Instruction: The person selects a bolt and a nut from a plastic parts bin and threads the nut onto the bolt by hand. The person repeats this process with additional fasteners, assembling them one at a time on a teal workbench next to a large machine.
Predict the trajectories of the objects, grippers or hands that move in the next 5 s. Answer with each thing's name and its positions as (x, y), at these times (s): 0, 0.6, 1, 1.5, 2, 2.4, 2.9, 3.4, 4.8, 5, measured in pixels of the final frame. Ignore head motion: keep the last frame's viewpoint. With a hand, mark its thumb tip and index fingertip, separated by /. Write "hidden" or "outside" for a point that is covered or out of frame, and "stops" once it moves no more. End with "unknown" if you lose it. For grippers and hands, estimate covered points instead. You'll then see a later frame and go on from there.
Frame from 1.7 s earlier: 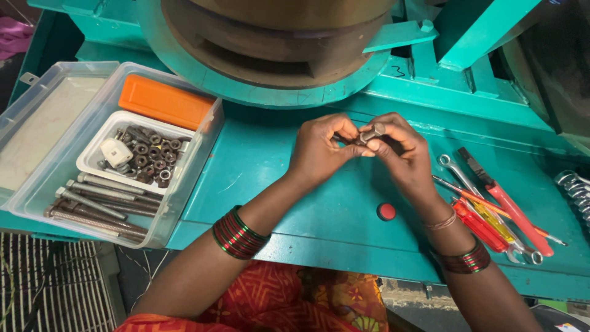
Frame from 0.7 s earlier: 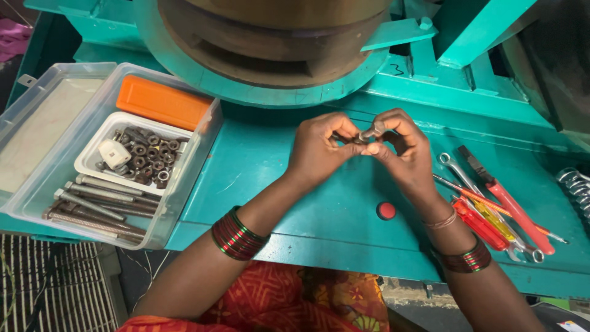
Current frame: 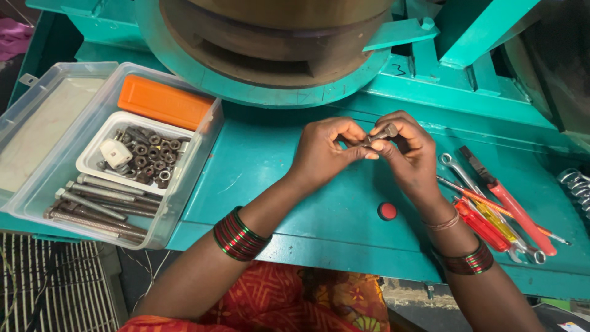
long steel hex bolt: (371, 139) (376, 140) (381, 137) (387, 134) (390, 133) (386, 134) (394, 130) (398, 126) (401, 128) (393, 130)
left hand: (372, 153)/(364, 144) (370, 154)/(357, 144) (372, 157)/(370, 150) (372, 148)/(378, 147) (374, 151)/(371, 149) (370, 157)/(351, 152) (373, 152)/(367, 149) (371, 142)/(374, 146) (370, 154)/(358, 146) (370, 149)/(354, 133)
right hand: (372, 143)/(378, 140) (382, 137)/(386, 129) (391, 131)/(397, 110) (397, 125)/(404, 105) (399, 127)/(411, 100) (391, 128)/(406, 98) (402, 122)/(418, 93) (405, 121)/(422, 90) (406, 121)/(423, 91) (398, 125)/(418, 93)

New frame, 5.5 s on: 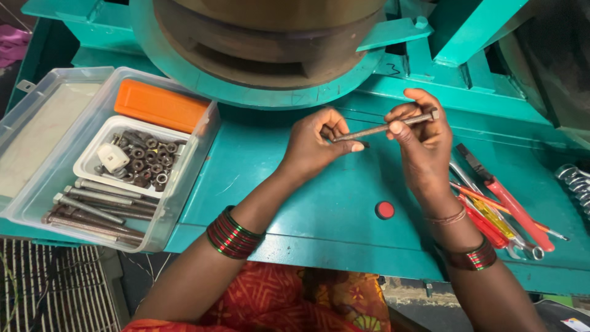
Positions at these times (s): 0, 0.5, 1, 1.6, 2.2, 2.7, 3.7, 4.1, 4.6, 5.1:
long steel hex bolt: (385, 128) (393, 127) (397, 124) (392, 126) (392, 126) (392, 124) (397, 124) (397, 125) (385, 131) (392, 125)
left hand: (362, 147)/(346, 136) (362, 151)/(349, 143) (357, 139)/(355, 138) (360, 142)/(351, 137) (359, 143)/(349, 134) (357, 141)/(346, 135) (360, 144)/(357, 143) (360, 139)/(359, 136) (358, 144)/(352, 132) (354, 139)/(353, 132)
right hand: (391, 124)/(408, 92) (398, 122)/(407, 96) (400, 120)/(407, 101) (398, 122)/(402, 104) (398, 123)/(401, 104) (398, 121)/(399, 101) (401, 118)/(402, 99) (401, 121)/(402, 99) (387, 129)/(388, 109) (401, 122)/(398, 101)

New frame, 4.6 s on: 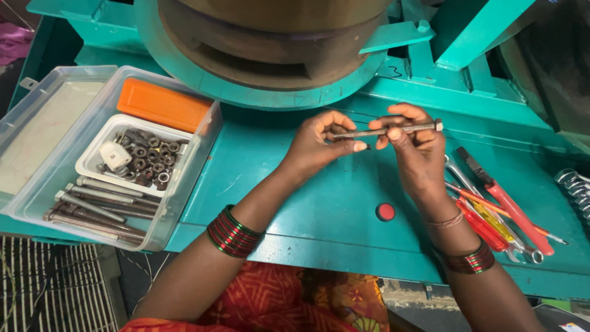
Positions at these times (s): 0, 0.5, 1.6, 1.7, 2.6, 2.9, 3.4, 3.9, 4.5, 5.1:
long steel hex bolt: (387, 132) (394, 127) (368, 143) (365, 141) (354, 134) (356, 137) (351, 134) (354, 134) stops
left hand: (360, 145)/(354, 133) (356, 140)/(355, 133) (363, 142)/(371, 130) (360, 137)/(367, 128) (352, 124)/(346, 124) (353, 128)/(349, 125) (345, 121)/(343, 118) (345, 120)/(343, 118) (346, 123)/(343, 119) (349, 126)/(346, 122)
right hand: (390, 130)/(390, 110) (403, 123)/(401, 102) (358, 152)/(358, 146) (356, 152)/(356, 141) (365, 138)/(351, 137) (366, 149)/(361, 137) (365, 154)/(355, 137) (369, 151)/(362, 135) (373, 149)/(369, 147) (370, 148)/(365, 139)

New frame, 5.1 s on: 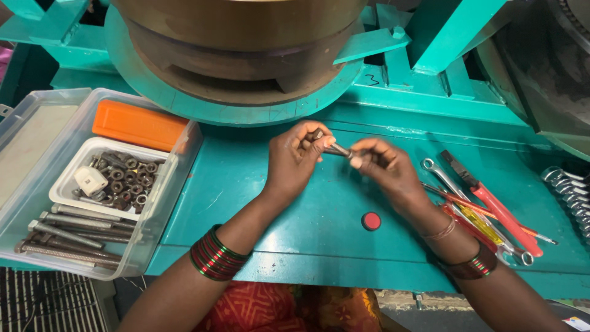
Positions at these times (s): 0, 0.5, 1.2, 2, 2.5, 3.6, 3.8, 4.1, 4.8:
right hand: (355, 160)/(351, 151) (360, 167)/(357, 147) (353, 168)/(350, 152) (359, 167)/(356, 151) (364, 160)/(351, 150) (360, 165)/(351, 151) (355, 163)/(339, 164) (359, 156)/(338, 164) (361, 161)/(342, 158)

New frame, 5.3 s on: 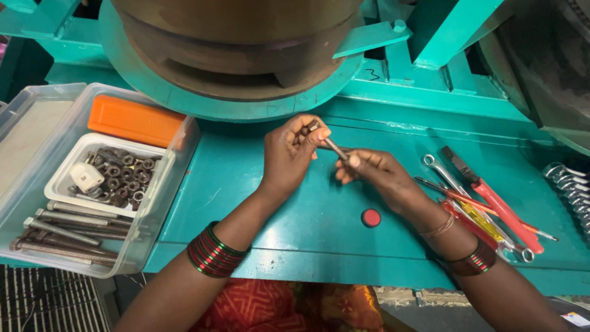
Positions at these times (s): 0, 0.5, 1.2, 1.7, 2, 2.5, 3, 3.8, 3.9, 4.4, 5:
right hand: (353, 159)/(335, 158) (352, 165)/(348, 149) (346, 166)/(345, 155) (355, 164)/(348, 149) (347, 166)/(345, 154) (359, 159)/(351, 145) (360, 153)/(337, 157) (356, 150)/(337, 168) (352, 159)/(341, 166) (355, 163)/(345, 153) (352, 160)/(348, 165)

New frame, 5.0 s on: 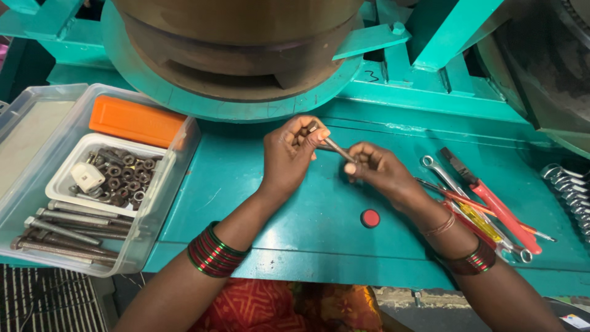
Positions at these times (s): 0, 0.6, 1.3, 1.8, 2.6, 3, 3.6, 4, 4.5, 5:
left hand: (328, 131)/(325, 130) (328, 132)/(325, 131) (327, 132)/(324, 130) (326, 132)/(324, 129) (338, 159)/(342, 151) (331, 152)/(335, 141) stops
right hand: (351, 161)/(347, 166) (360, 153)/(340, 169) (360, 154)/(340, 166) (345, 166)/(345, 176) (347, 166)/(353, 151) (354, 161)/(354, 146) (361, 154)/(354, 145) (360, 153)/(350, 146) (351, 158)/(345, 147) (359, 158)/(353, 140)

